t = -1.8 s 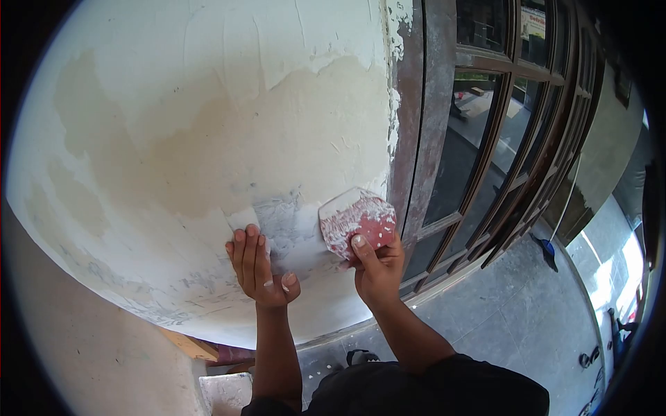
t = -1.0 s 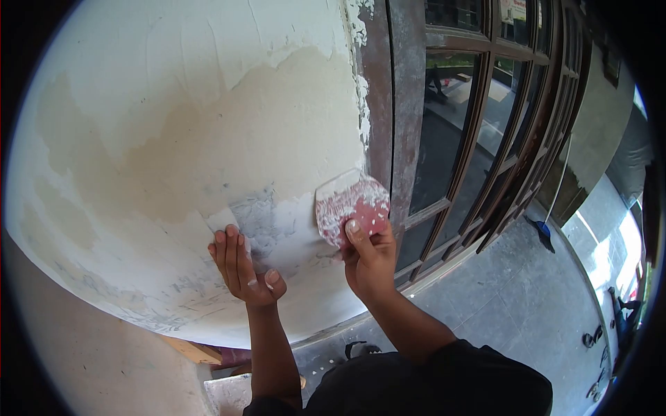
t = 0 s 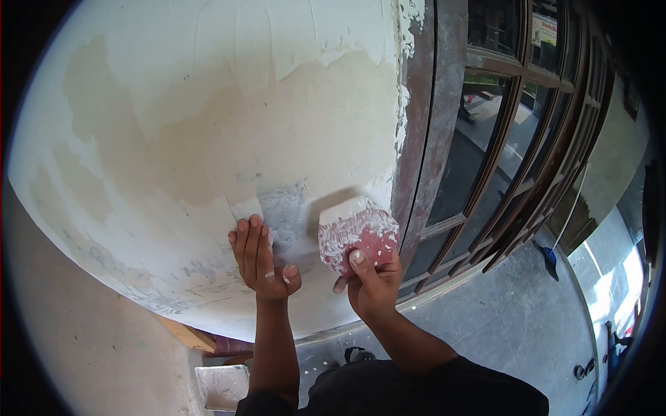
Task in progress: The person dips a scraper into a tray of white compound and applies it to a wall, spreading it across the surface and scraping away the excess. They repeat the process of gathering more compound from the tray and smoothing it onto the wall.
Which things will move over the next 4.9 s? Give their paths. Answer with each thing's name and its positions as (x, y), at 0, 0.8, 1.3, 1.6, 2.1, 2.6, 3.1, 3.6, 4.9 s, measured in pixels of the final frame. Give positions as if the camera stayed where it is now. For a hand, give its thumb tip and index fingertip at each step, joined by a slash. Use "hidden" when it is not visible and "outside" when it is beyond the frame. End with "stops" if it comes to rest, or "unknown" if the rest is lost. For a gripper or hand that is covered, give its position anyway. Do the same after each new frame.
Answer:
red plastic scraper: (357, 235) (360, 231) (379, 206) (382, 250) (397, 227) (370, 202) (368, 245) (341, 288) (234, 397)
left hand: (287, 264)/(260, 226) (287, 263)/(259, 226) (287, 263)/(259, 225) (286, 263)/(259, 226) (287, 262)/(260, 226) (286, 265)/(259, 226) (286, 266)/(260, 228) (268, 302)/(253, 267) outside
right hand: (358, 250)/(361, 232) (361, 247)/(364, 230) (379, 236)/(382, 218) (387, 264)/(389, 245) (401, 253)/(401, 231) (370, 230)/(370, 207) (371, 268)/(366, 252) (353, 300)/(347, 286) (233, 397)/(233, 392)

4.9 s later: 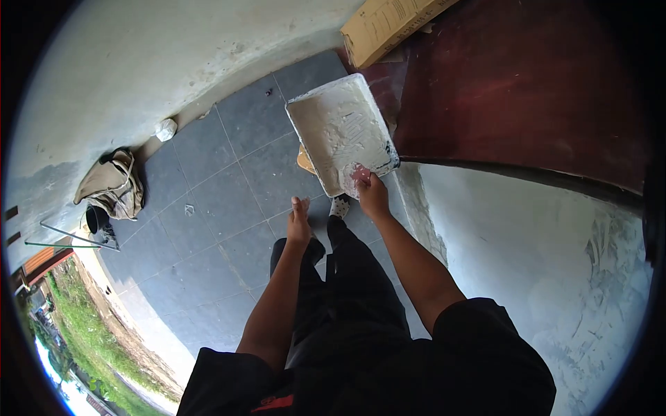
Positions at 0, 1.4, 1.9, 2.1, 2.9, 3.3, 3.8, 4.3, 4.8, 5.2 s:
red plastic scraper: (357, 179) (345, 156) (341, 176) (346, 175) (338, 168) (329, 179) (331, 180) (334, 177) (334, 177) (338, 171)
left hand: (293, 197)/(308, 199) (299, 176)/(318, 181) stops
right hand: (358, 180)/(364, 175) (347, 160)/(349, 159) (347, 174)/(348, 172) (347, 175)/(348, 173) (340, 174)/(339, 171) (337, 180)/(337, 178) (339, 180)/(341, 178) (340, 179)/(343, 176) stops

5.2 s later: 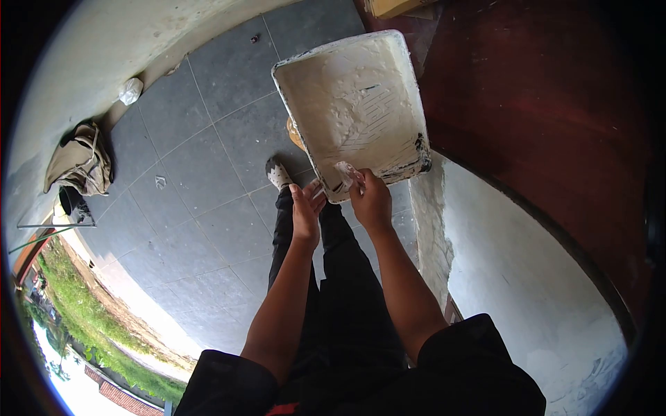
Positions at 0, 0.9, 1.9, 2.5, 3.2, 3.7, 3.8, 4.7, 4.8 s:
red plastic scraper: (349, 174) (358, 175) (350, 183) (340, 175) (339, 164) (337, 163) (337, 162) (540, 374) (543, 415)
right hand: (351, 185)/(355, 177) (366, 178)/(369, 173) (360, 182)/(362, 181) (348, 179)/(347, 172) (346, 171)/(346, 165) (343, 168)/(343, 162) (345, 166)/(344, 160) (545, 384)/(557, 348) outside/(561, 394)

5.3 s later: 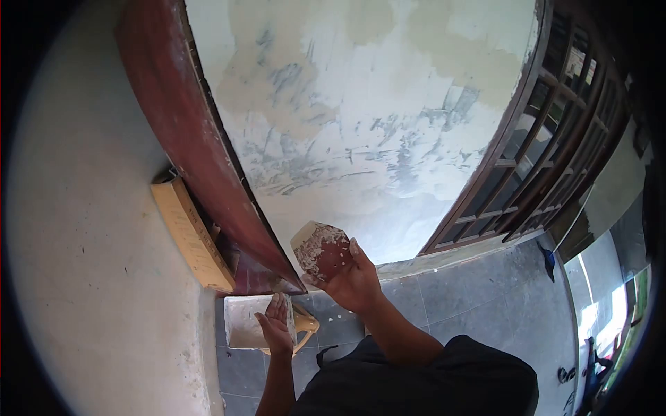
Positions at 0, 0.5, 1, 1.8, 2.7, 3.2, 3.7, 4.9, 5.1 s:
red plastic scraper: (322, 252) (484, 145) (463, 114) (456, 124) (461, 123) (465, 107) (464, 124) (457, 129) (460, 108)
left hand: (258, 307)/(282, 288) (407, 167)/(392, 143) (446, 126)/(431, 95) stops
right hand: (355, 240)/(326, 234) (485, 166)/(486, 147) (450, 130)/(458, 118) (444, 140)/(451, 126) (447, 140)/(456, 125) (452, 127)/(460, 113) (451, 139)/(459, 124) (445, 145)/(451, 131) (449, 127)/(455, 113)

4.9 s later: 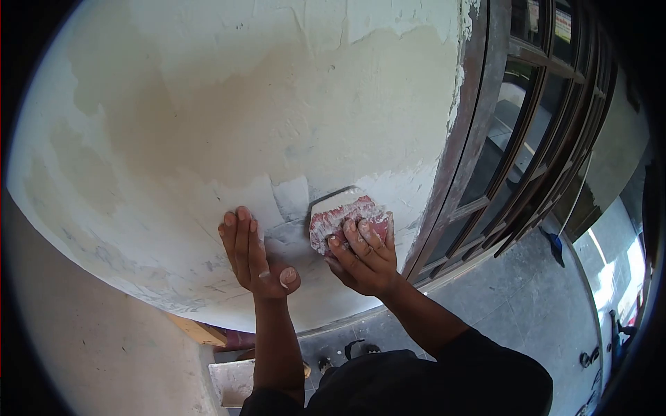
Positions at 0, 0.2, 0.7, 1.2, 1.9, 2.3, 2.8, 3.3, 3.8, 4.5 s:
red plastic scraper: (349, 222) (339, 189) (357, 211) (365, 217) (323, 183) (320, 187) (331, 218) (355, 228) (368, 209) (373, 210)
right hand: (330, 254)/(329, 238) (323, 234)/(320, 216) (337, 243)/(338, 226) (341, 249)/(345, 229) (307, 231)/(306, 207) (306, 232)/(300, 214) (316, 252)/(310, 236) (335, 257)/(334, 241) (341, 243)/(347, 221) (345, 242)/(353, 219)

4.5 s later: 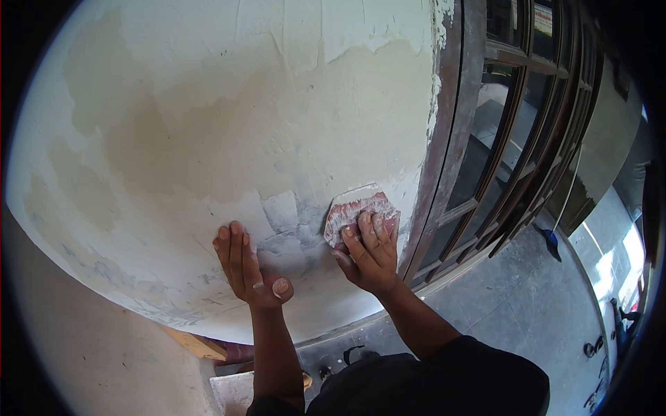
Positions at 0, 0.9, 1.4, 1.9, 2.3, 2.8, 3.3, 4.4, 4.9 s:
red plastic scraper: (360, 218) (380, 222) (394, 194) (396, 180) (404, 192) (375, 199) (357, 202) (353, 209) (336, 205)
right hand: (335, 251)/(341, 228) (359, 253)/(370, 231) (366, 232)/(383, 206) (370, 221)/(385, 194) (377, 230)/(393, 203) (351, 239)/(363, 214) (336, 244)/(341, 220) (336, 245)/(337, 226) (327, 245)/(325, 226)

